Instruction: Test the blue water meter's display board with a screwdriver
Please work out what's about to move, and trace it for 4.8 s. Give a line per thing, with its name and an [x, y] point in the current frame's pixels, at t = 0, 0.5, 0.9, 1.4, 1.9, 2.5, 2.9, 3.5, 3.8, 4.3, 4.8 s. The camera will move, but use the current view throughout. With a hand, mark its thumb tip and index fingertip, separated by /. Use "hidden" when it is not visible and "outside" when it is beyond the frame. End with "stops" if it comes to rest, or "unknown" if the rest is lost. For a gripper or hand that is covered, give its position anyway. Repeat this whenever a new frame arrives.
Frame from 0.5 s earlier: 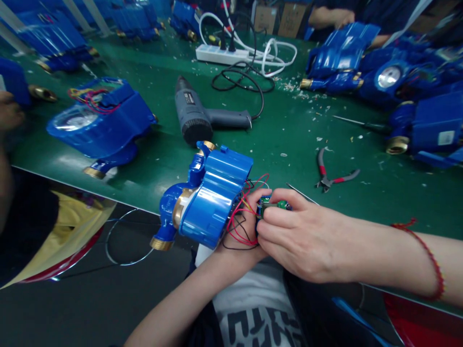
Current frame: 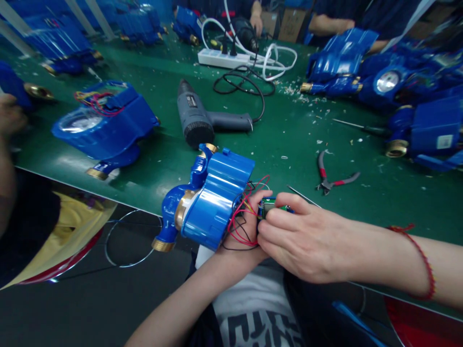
display board in blue tray: [272, 210] [275, 222] [272, 220] [272, 220] [270, 219] [273, 221] [274, 221] [276, 220] [277, 220] [280, 210] [275, 194]
right hand: [268, 243]/[271, 248] [283, 210]/[278, 218] [326, 185]/[332, 187] [337, 195]/[320, 190] [286, 242]/[277, 251] [313, 221]/[308, 218] [302, 225]/[290, 203] [287, 237]/[286, 201] [288, 231]/[286, 199] [300, 202]/[285, 182] [292, 178]/[273, 171]

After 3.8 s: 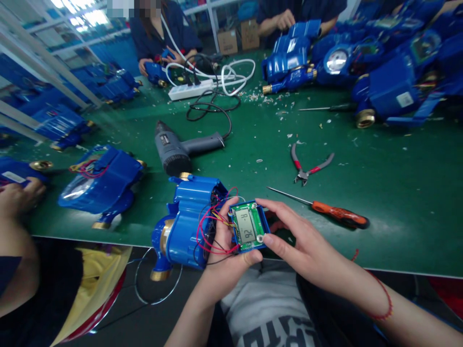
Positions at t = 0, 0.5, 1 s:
display board in blue tray: [249, 227] [251, 216] [238, 205]
left hand: [265, 252]/[237, 200] [246, 253]/[231, 212] [173, 261]/[166, 244]
right hand: [262, 234]/[254, 204] [262, 205]/[250, 189] [243, 188]/[235, 183]

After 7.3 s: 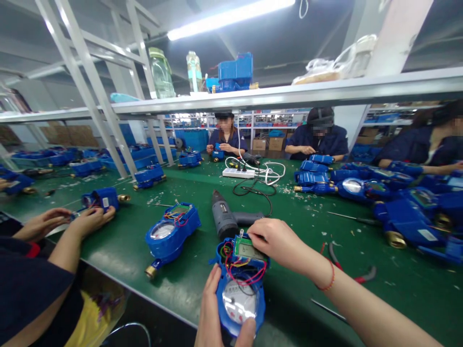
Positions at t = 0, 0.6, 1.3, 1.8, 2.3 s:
blue water meter body: [239, 287] [238, 291] [239, 277] [235, 273] [229, 283]
display board in blue tray: [250, 251] [248, 254] [259, 264] [253, 260] [252, 262]
left hand: [238, 307]/[215, 269] [239, 309]/[215, 271] [240, 261]/[253, 273] [240, 284]/[252, 287] [240, 249]/[258, 259]
right hand: [251, 236]/[257, 246] [248, 240]/[251, 249] [278, 262]/[265, 253] [267, 250]/[255, 243] [267, 254]/[251, 240]

